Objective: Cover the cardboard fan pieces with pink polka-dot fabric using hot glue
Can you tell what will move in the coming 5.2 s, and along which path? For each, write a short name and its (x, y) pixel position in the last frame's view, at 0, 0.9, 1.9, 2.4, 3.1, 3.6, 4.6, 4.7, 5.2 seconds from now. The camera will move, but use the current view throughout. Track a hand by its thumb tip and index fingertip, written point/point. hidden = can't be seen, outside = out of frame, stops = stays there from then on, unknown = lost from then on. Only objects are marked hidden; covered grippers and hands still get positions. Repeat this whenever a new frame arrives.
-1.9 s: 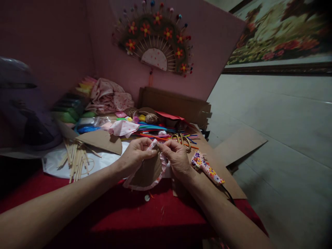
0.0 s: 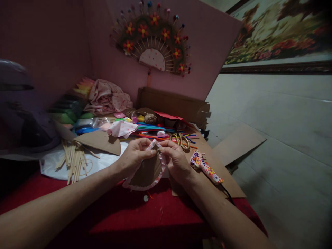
cardboard semicircle covered in pink polka-dot fabric: (147, 169) (147, 169) (145, 161) (146, 160) (146, 156) (151, 149) stops
left hand: (159, 152)/(154, 148) (160, 153)/(155, 148) (152, 143)/(147, 143) (150, 142)/(146, 143) (148, 140)/(143, 141) (154, 143)/(151, 146) (155, 143)/(154, 144) stops
right hand: (159, 149)/(159, 147) (158, 148)/(160, 147) (164, 138)/(167, 147) (155, 144)/(155, 152) (149, 151)/(149, 151) (153, 147)/(154, 147) (161, 140)/(164, 152) (160, 141)/(163, 152) (157, 142)/(163, 153)

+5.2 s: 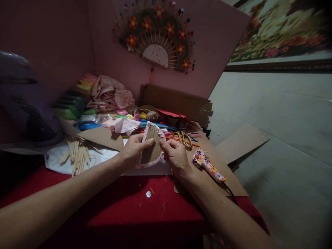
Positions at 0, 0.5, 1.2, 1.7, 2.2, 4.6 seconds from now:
cardboard semicircle covered in pink polka-dot fabric: (152, 146) (153, 146) (152, 147) (153, 149) (155, 153) (167, 132)
left hand: (159, 141)/(157, 141) (160, 141)/(158, 142) (159, 142)/(157, 142) (161, 144)/(160, 144) (160, 144)/(161, 147) unknown
right hand: (161, 139)/(166, 150) (169, 134)/(169, 149) (163, 137)/(167, 150) (159, 141)/(158, 147) (164, 138)/(158, 139) (179, 131)/(179, 133)

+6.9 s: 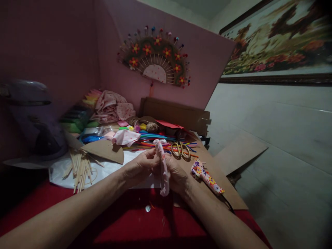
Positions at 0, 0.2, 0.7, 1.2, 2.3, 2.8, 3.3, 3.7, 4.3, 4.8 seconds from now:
cardboard semicircle covered in pink polka-dot fabric: (162, 167) (158, 157) (153, 155) (152, 156) (154, 157) stops
left hand: (163, 159)/(165, 154) (158, 148)/(158, 146) (160, 151)/(161, 149) (159, 152)/(158, 149) (162, 154)/(161, 152) (161, 155)/(160, 152) (163, 154)/(161, 152) (162, 155)/(160, 152) (161, 154)/(160, 152) (160, 153)/(157, 151)
right hand: (160, 155)/(155, 159) (162, 150)/(158, 154) (164, 151)/(163, 155) (165, 150)/(165, 156) (169, 148)/(166, 155) (164, 151)/(163, 156) (165, 150)/(165, 157) (165, 151)/(164, 155) (164, 151)/(164, 157) (167, 149)/(166, 151)

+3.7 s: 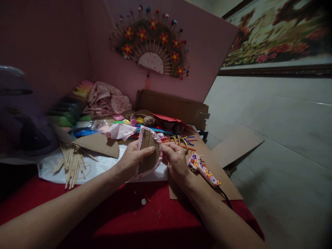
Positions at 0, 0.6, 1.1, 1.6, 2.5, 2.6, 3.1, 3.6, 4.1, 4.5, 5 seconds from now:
cardboard semicircle covered in pink polka-dot fabric: (149, 151) (148, 151) (148, 153) (148, 145) (150, 146) (150, 147) (146, 151) (147, 158) (149, 164) (149, 162) (150, 159)
left hand: (157, 148)/(156, 146) (156, 147)/(155, 146) (156, 147)/(153, 145) (158, 149)/(155, 149) (157, 151)/(157, 154) (157, 151)/(156, 154) (155, 149)/(153, 146) (157, 151)/(155, 147) (160, 159)/(159, 152) (158, 152)/(158, 147) (151, 144)/(153, 145)
right hand: (161, 144)/(160, 149) (159, 145)/(159, 150) (163, 143)/(162, 144) (159, 149)/(157, 149) (161, 153)/(160, 153) (160, 153)/(159, 153) (157, 154)/(153, 153) (158, 145)/(161, 152) (159, 144)/(161, 151) (158, 144)/(161, 150) (167, 140)/(163, 147)

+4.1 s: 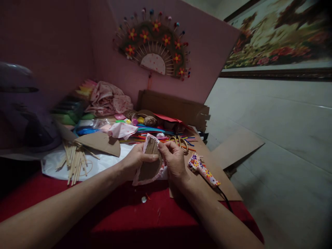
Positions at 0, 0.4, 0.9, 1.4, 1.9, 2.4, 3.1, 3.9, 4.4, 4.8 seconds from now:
cardboard semicircle covered in pink polka-dot fabric: (149, 163) (150, 161) (151, 158) (151, 158) (151, 162) (149, 181) (149, 187) stops
floral-patterned hot glue gun: (203, 170) (203, 170) (203, 170) (203, 170) (207, 165) (196, 166) (183, 176) (181, 181) stops
left hand: (160, 158)/(160, 151) (159, 150)/(159, 147) (152, 143)/(154, 144) (153, 142)/(152, 145) (157, 144)/(154, 149) (165, 161)/(162, 165) (166, 165)/(167, 170) (166, 162)/(165, 173) stops
right hand: (160, 143)/(162, 150) (159, 143)/(162, 149) (168, 139)/(164, 147) (201, 159)/(203, 156) (205, 165)/(203, 164) (190, 179)/(188, 180) (184, 183)/(182, 183) (194, 188)/(186, 185) (193, 187)/(187, 186) (192, 186)/(186, 184)

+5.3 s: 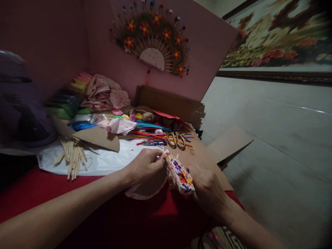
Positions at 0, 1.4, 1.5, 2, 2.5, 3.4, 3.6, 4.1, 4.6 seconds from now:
cardboard semicircle covered in pink polka-dot fabric: (148, 181) (150, 180) (149, 179) (147, 174) (149, 182) (150, 184) (149, 185) (149, 183) (148, 186)
floral-patterned hot glue gun: (180, 174) (191, 166) (194, 164) (196, 151) (186, 163) (200, 172) (204, 175) stops
left hand: (167, 158)/(163, 168) (168, 161)/(162, 166) (167, 161)/(162, 166) (164, 158)/(161, 163) (168, 163)/(163, 168) (171, 164)/(162, 169) (171, 164)/(161, 170) (172, 163)/(170, 171) (169, 166)/(167, 174)
right hand: (190, 178)/(186, 181) (185, 175)/(182, 171) (186, 174)/(183, 169) (190, 159)/(188, 162) (190, 164)/(186, 157) (170, 152)/(175, 162) (168, 153)/(173, 163) (174, 147)/(173, 161) (165, 156)/(168, 165)

